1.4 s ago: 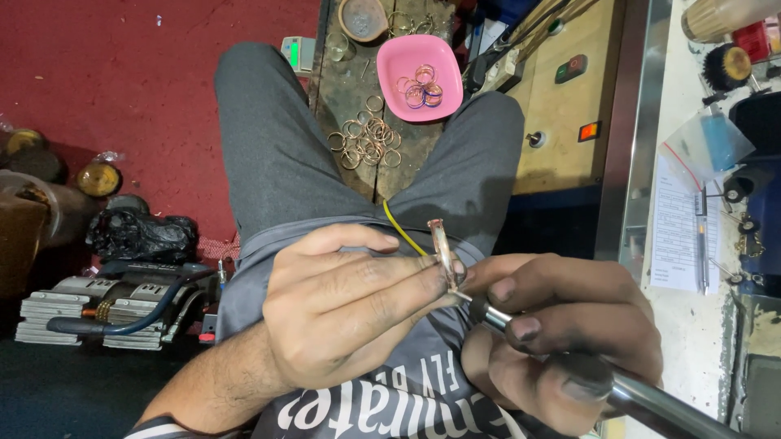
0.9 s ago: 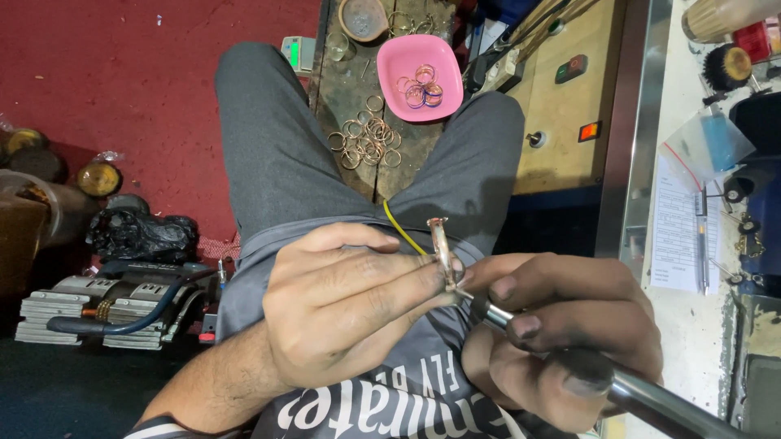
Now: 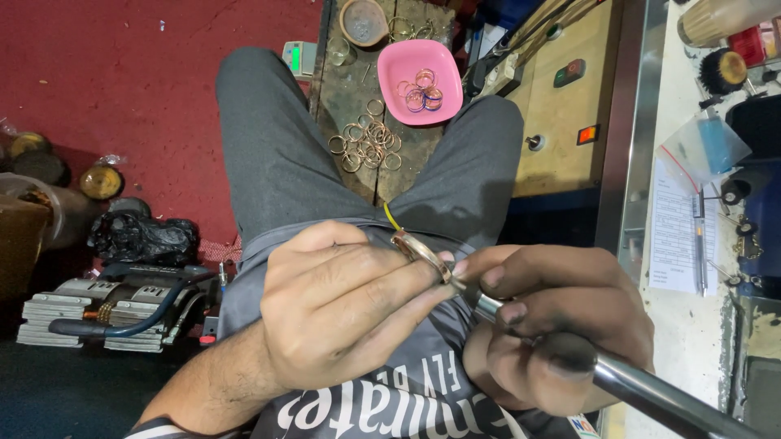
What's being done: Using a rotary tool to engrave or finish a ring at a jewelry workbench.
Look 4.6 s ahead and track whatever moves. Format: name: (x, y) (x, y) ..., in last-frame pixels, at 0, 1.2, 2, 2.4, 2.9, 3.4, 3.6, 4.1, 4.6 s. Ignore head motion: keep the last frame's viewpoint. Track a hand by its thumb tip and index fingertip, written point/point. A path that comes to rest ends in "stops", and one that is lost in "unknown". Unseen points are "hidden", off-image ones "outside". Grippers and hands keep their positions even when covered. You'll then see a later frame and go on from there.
rose-gold ring with setting: (422, 255) (414, 255) (418, 258) (409, 223) (385, 216) (396, 214) (415, 231) (424, 264) (421, 285)
rotary tool handpiece: (600, 367) (582, 360) (599, 362) (659, 352) (631, 341) (668, 359) (662, 355) (661, 359) (642, 412)
left hand: (452, 284)/(440, 272) (444, 280)/(431, 276) (451, 289)/(429, 279) (413, 271)/(405, 253) (392, 258)/(390, 241) (390, 246)/(398, 215) (423, 265)/(429, 239) (443, 302)/(435, 278) (437, 322)/(433, 294)
right hand: (503, 322)/(517, 316) (497, 314)/(505, 308) (499, 321)/(514, 309) (643, 344)/(616, 278) (590, 312)/(592, 271) (639, 327)/(615, 269) (636, 302)/(614, 271) (632, 333)/(613, 277) (625, 414)/(557, 344)

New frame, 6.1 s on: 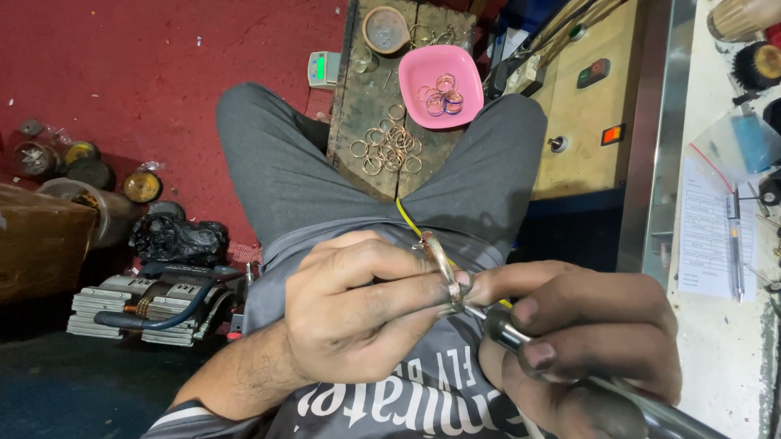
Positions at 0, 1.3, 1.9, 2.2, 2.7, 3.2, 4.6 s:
left hand: (445, 292)/(452, 287) (456, 295)/(450, 281) (462, 293)/(452, 282) (461, 291)/(456, 280) (448, 286)/(457, 280) (417, 293)/(457, 283) (461, 305)/(444, 275)
right hand: (484, 333)/(543, 360) (538, 349)/(564, 353) (507, 343)/(538, 340) (511, 345)/(541, 343) (511, 341)/(542, 344) (505, 346)/(549, 340) (502, 337)/(536, 345)

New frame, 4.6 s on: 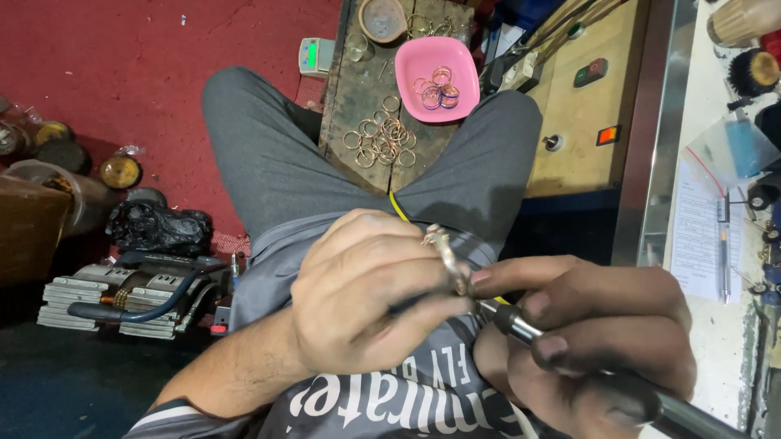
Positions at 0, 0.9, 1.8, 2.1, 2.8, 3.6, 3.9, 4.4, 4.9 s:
rose-gold ring with setting: (448, 259) (466, 259) (451, 257) (438, 260) (428, 254) (426, 253) (426, 254) stops
rotary tool handpiece: (607, 378) (603, 378) (598, 373) (597, 374) (591, 367) (587, 361) (586, 361) (589, 364) (592, 366)
left hand: (472, 305)/(456, 273) (464, 299)/(464, 274) (466, 302)/(461, 274) (471, 298)/(459, 271) (456, 288)/(443, 271) (452, 288)/(443, 267) (454, 291)/(443, 271) (454, 298)/(446, 272) (454, 303)/(447, 273)
right hand: (518, 339)/(554, 348) (524, 342)/(547, 344) (537, 344)/(535, 338) (491, 332)/(533, 338) (474, 327)/(521, 324) (490, 324)/(520, 315) (531, 321)/(521, 314) (520, 333)/(527, 318) (546, 341)/(528, 325)

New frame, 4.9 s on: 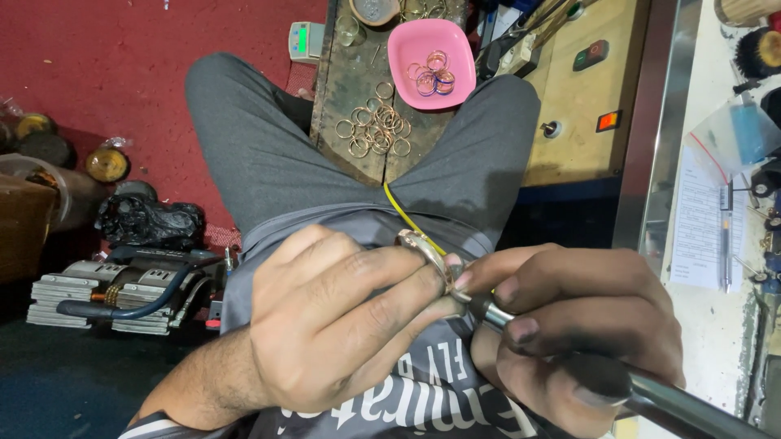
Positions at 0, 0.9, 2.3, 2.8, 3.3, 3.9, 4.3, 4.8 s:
left hand: (451, 306)/(444, 275) (454, 308)/(441, 280) (454, 294)/(435, 285) (442, 300)/(435, 285) (450, 295)/(435, 277) (450, 293)/(437, 275) (454, 291)/(434, 277) (454, 285)/(436, 271)
right hand: (551, 350)/(530, 329) (532, 335)/(533, 330) (476, 336)/(532, 345) (487, 332)/(533, 344) (474, 335)/(520, 340) (475, 329)/(521, 334) (479, 327)/(528, 321) (473, 328)/(523, 323)

